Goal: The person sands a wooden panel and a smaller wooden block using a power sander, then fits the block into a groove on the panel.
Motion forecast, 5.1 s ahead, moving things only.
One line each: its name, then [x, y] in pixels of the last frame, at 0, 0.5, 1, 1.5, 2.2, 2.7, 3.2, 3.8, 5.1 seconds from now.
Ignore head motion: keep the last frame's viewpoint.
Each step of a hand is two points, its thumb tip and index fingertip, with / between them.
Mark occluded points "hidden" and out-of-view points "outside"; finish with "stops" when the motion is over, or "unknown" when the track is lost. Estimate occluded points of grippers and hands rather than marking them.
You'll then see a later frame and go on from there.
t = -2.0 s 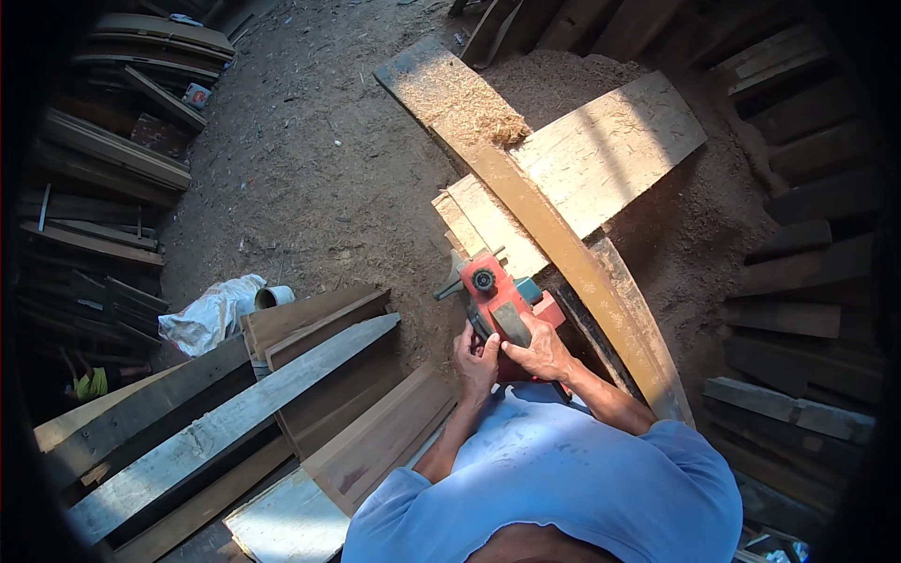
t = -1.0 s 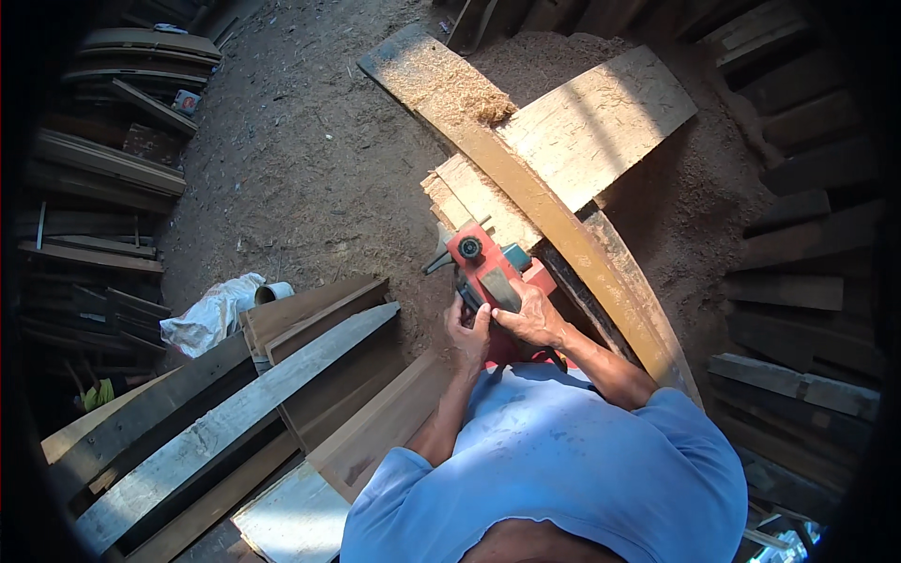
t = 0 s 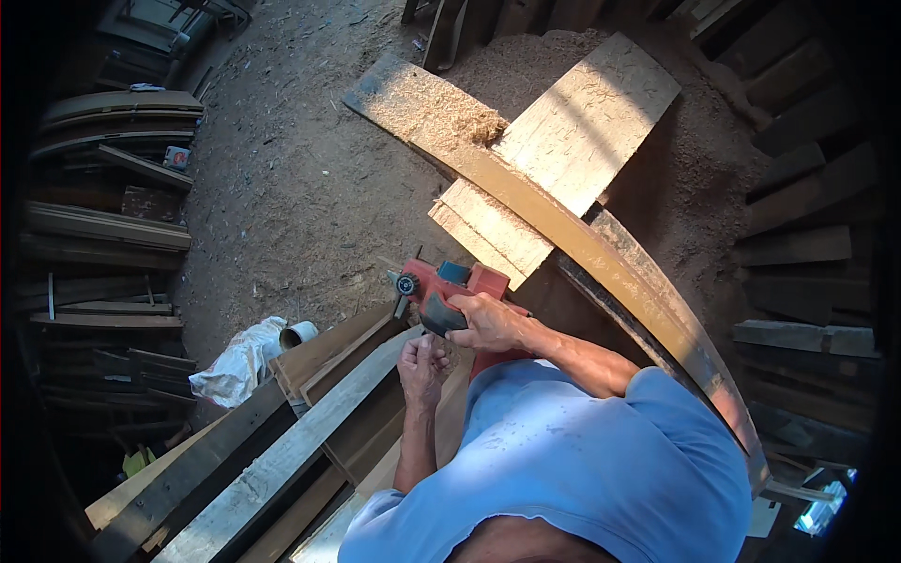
red electric hand planer: [443, 293] [537, 350] [543, 361] [532, 352] [490, 298] [474, 262] [482, 268] [445, 233] [566, 336]
left hand: [423, 339]/[429, 333] [526, 377]/[529, 360] [519, 365]/[534, 356] [518, 367]/[519, 358] [495, 333]/[481, 318] [478, 290]/[468, 279] [488, 298]/[477, 287] [449, 264]/[442, 253] [551, 329]/[565, 335]
right hand: [455, 335]/[455, 313] [536, 389]/[533, 359] [526, 395]/[527, 374] [524, 380]/[518, 350] [497, 330]/[502, 316] [474, 292]/[482, 271] [485, 298]/[491, 278] [441, 263]/[445, 240] [541, 348]/[542, 338]

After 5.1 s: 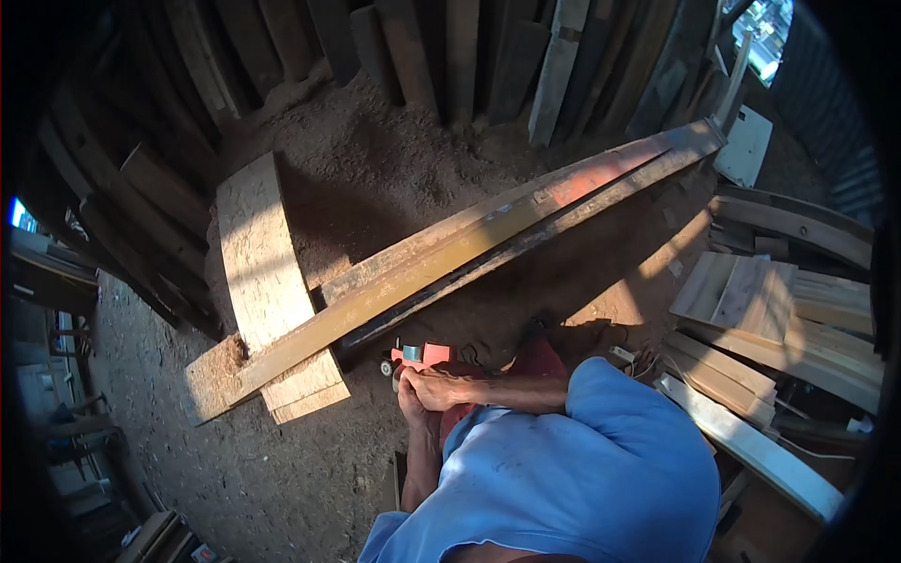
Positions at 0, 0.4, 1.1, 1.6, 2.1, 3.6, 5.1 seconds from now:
red electric hand planer: [418, 362] [484, 333] [511, 339] [513, 333] [538, 329] [531, 323] [552, 314]
left hand: [404, 374]/[418, 362] [451, 331]/[458, 330] [495, 323]/[493, 320] [492, 330]/[490, 335] [518, 326]/[515, 335] [520, 312]/[518, 316] [535, 304]/[534, 306]
right hand: [416, 390]/[412, 383] [498, 347]/[489, 347] [585, 349]/[582, 354] [598, 326]/[593, 329] [606, 336]/[603, 340] [594, 357]/[588, 361] [833, 248]/[826, 243]

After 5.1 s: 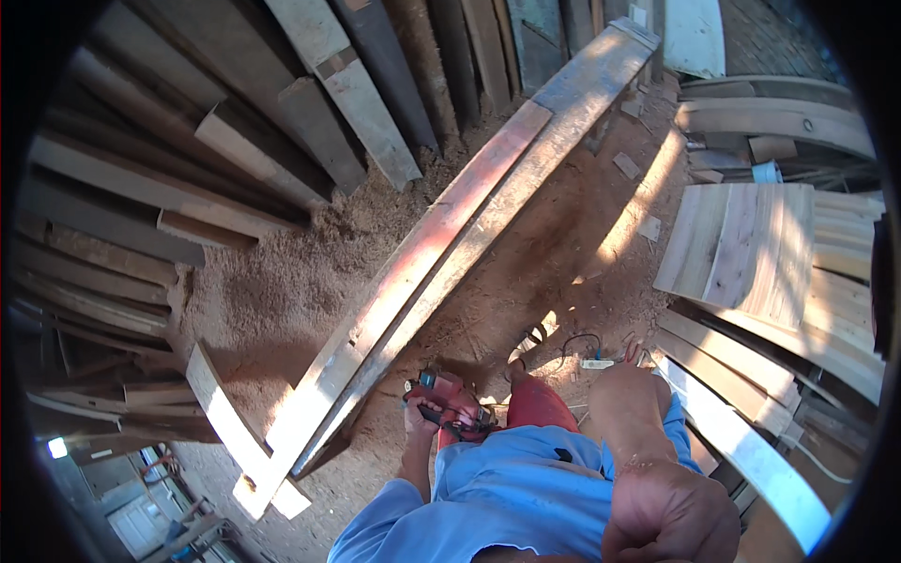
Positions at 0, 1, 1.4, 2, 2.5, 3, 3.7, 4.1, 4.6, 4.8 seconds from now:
red electric hand planer: [446, 400] [446, 377] [452, 381] [515, 403] [528, 402] [512, 387] [518, 381] [513, 381] [500, 384] [500, 404]
thin wooden stick: hidden hidden hidden hidden hidden hidden hidden hidden [495, 319] [474, 371]
left hand: [422, 399]/[423, 399] [424, 385]/[426, 386] [441, 391]/[445, 392] [509, 427]/[513, 428] [520, 419]/[523, 421] [516, 393]/[512, 393] [527, 392]/[527, 390] [522, 391]/[520, 392] [513, 398]/[518, 397] [518, 429]/[527, 425]
right hand: outside [229, 385]/[243, 359] [437, 261]/[440, 254] [497, 265]/[474, 242] [522, 293]/[509, 275] [515, 273]/[508, 263] [510, 206]/[498, 199] [513, 236]/[512, 233] [497, 310]/[498, 309] [475, 354]/[474, 356]

